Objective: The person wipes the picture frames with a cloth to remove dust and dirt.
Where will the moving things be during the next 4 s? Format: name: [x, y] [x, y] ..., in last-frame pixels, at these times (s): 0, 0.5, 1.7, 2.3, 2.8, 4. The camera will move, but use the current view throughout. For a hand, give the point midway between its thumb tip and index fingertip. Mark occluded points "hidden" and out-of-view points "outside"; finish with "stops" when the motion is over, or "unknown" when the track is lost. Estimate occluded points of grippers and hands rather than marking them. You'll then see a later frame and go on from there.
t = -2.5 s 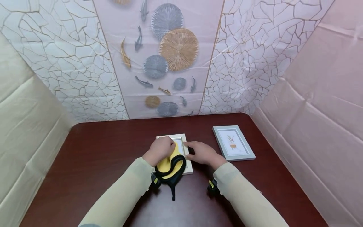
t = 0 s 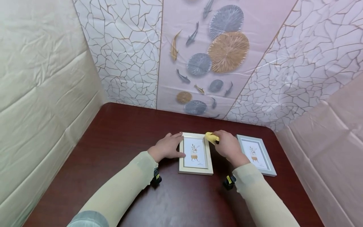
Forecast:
yellow cloth with black trim: [213, 139] [209, 139] [211, 161] [210, 170] [210, 171] [207, 136]
right hand: [217, 138] [214, 140] [216, 162] [217, 173] [215, 173] [211, 137]

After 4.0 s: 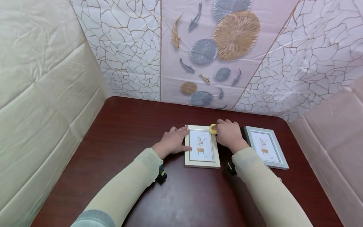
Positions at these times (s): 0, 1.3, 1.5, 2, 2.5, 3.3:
yellow cloth with black trim: [214, 130] [214, 130] [215, 131] [215, 160] [204, 182] [200, 191]
right hand: [218, 130] [220, 131] [221, 132] [215, 163] [198, 194] [185, 206]

